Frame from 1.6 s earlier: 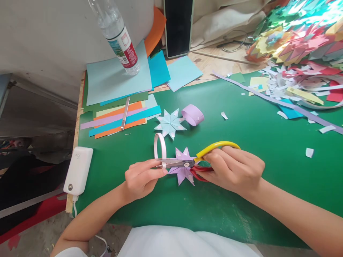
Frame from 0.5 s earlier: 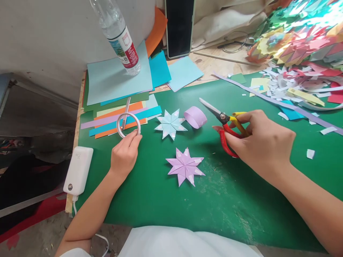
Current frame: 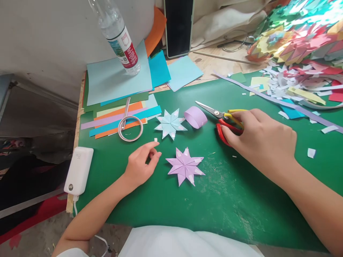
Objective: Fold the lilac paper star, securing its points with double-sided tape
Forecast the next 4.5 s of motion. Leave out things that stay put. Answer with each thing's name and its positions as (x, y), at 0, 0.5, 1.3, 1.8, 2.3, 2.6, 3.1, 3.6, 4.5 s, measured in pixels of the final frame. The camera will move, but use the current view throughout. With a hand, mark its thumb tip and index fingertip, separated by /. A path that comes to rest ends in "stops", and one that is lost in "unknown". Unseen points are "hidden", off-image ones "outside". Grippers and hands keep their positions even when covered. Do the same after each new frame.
lilac paper star: (185, 166) (184, 167) (184, 183) (185, 180) (185, 181) (185, 181) (185, 181) (186, 182) (187, 186)
red and yellow handled scissors: (224, 118) (218, 119) stops
small white piece of tape: (152, 140) (165, 147) (173, 159) (176, 173) hidden hidden hidden hidden hidden
left hand: (157, 151)/(159, 144) (166, 158)/(166, 153) (175, 171)/(172, 166) (173, 177)/(177, 179) (175, 170)/(177, 172) (175, 169)/(179, 173) (174, 168)/(179, 172) (171, 167)/(179, 171) (172, 173)/(180, 170)
right hand: (223, 125)/(234, 116) (219, 127)/(224, 116) (178, 177)/(180, 178) (180, 171)/(181, 171) (179, 171)/(178, 173) (179, 170)/(178, 173) (179, 170)/(177, 172) (178, 169)/(179, 174) (179, 171)/(182, 175)

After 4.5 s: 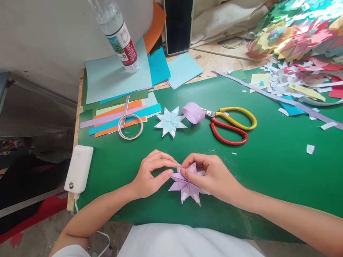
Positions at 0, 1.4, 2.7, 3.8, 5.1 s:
lilac paper star: (188, 183) (175, 176) (187, 157) stops
red and yellow handled scissors: (219, 118) (219, 118) (218, 118) (240, 111) (194, 161)
roll of double-sided tape: (130, 126) (130, 126) (130, 128) (149, 140) (160, 151)
left hand: (173, 170)/(180, 168) (165, 158)/(166, 165) (139, 136)/(139, 138) (156, 156)/(154, 145) (162, 170)/(168, 175)
right hand: (179, 168)/(183, 173) (180, 168)/(182, 165) (221, 124)/(222, 116) (231, 120)/(241, 113) (193, 154)/(205, 157)

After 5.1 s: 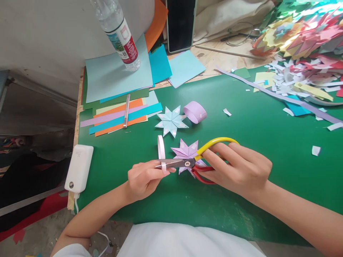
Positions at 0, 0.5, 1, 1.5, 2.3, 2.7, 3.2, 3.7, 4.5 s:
lilac paper star: (188, 156) (188, 156) (188, 156) (188, 156) (191, 163) (195, 171) (195, 167) stops
red and yellow handled scissors: (196, 161) (196, 162) (232, 116) (227, 114) stops
roll of double-sided tape: (161, 151) (160, 150) (125, 123) (129, 124) stops
small white piece of tape: hidden hidden hidden (151, 133) (167, 148) (171, 155) (173, 172) hidden hidden
left hand: (163, 171)/(169, 176) (161, 168)/(166, 175) (136, 136)/(140, 135) (151, 145)/(155, 138) (169, 161)/(169, 155) (173, 169)/(173, 163) (169, 171)/(173, 176) (174, 171)/(179, 166) (174, 171)/(176, 163)
right hand: (195, 155)/(206, 158) (194, 157)/(208, 159) (225, 121)/(234, 119) (226, 121)/(235, 113) (220, 132)/(229, 118) (184, 171)/(188, 168) (184, 164)/(191, 167) (183, 162)/(189, 166) (183, 160)/(192, 166)

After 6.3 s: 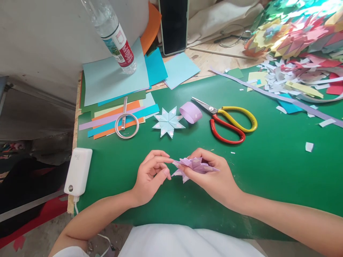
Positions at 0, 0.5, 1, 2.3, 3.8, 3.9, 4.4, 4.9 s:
lilac paper star: (193, 168) (189, 172) (183, 171) (178, 162) stops
red and yellow handled scissors: (219, 115) (219, 115) (219, 115) (235, 108) (193, 161) (192, 161) (213, 145) (228, 107)
roll of double-sided tape: (126, 126) (126, 126) (126, 126) (130, 124) (158, 150) (157, 149) (151, 146) (120, 121)
left hand: (168, 169)/(172, 164) (176, 172)/(173, 174) (165, 161)/(170, 167) (137, 141)/(135, 136) (159, 167)/(165, 174) (159, 166)/(164, 173) (159, 166)/(163, 171) (126, 131)/(132, 126)
right hand: (179, 164)/(193, 169) (179, 171)/(184, 176) (176, 169)/(182, 165) (233, 116)/(242, 111) (194, 154)/(207, 163) (194, 155)/(207, 163) (205, 140)/(226, 146) (225, 117)/(237, 107)

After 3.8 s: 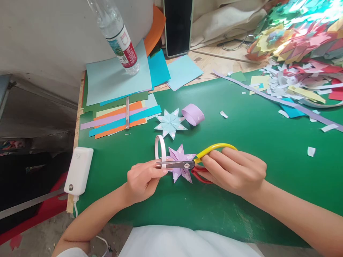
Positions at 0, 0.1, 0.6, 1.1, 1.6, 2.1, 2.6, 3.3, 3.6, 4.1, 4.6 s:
lilac paper star: (180, 163) (180, 163) (180, 163) (180, 163) (180, 163) (182, 167) (187, 172) (188, 175) stops
red and yellow handled scissors: (195, 163) (195, 163) (216, 147) (230, 110) (226, 113) stops
roll of double-sided tape: (160, 151) (160, 151) (154, 147) (123, 121) (126, 122) stops
small white piece of tape: hidden hidden hidden hidden (151, 135) (160, 147) (162, 152) (175, 171) hidden hidden hidden
left hand: (161, 168)/(167, 175) (160, 168)/(166, 174) (160, 167)/(165, 173) (128, 131)/(134, 127) (155, 149)/(155, 139) (165, 160)/(161, 151) (168, 166)/(163, 159) (172, 168)/(176, 172) (174, 168)/(179, 168) stops
right hand: (196, 156)/(210, 165) (196, 157)/(209, 165) (208, 142)/(229, 148) (227, 120)/(239, 110) (225, 119)/(236, 112) (200, 154)/(203, 143) (181, 164)/(184, 164) (181, 166)/(186, 167) (180, 168)/(181, 166) stops

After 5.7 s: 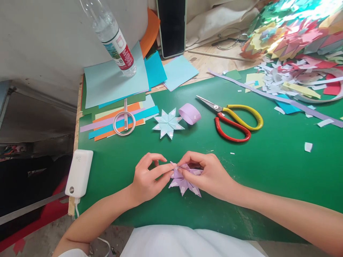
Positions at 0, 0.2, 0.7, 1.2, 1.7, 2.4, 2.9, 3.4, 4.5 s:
lilac paper star: (185, 179) (185, 180) (184, 180) (181, 177) (176, 165) (181, 164) (183, 165) (181, 163) (182, 182)
left hand: (170, 168)/(174, 166) (170, 167)/(174, 168) (170, 169)/(162, 161) (167, 165)/(164, 163) (160, 157)/(159, 154) (170, 161)/(164, 167) (173, 156)/(164, 163) (170, 156)/(168, 160) (172, 171)/(164, 174)
right hand: (180, 168)/(180, 171) (180, 171)/(180, 174) (182, 172)/(179, 176) (177, 172)/(176, 164) (181, 163)/(191, 170) (187, 158)/(193, 164) (190, 158)/(204, 164) (190, 159)/(201, 164) (187, 167)/(194, 162)

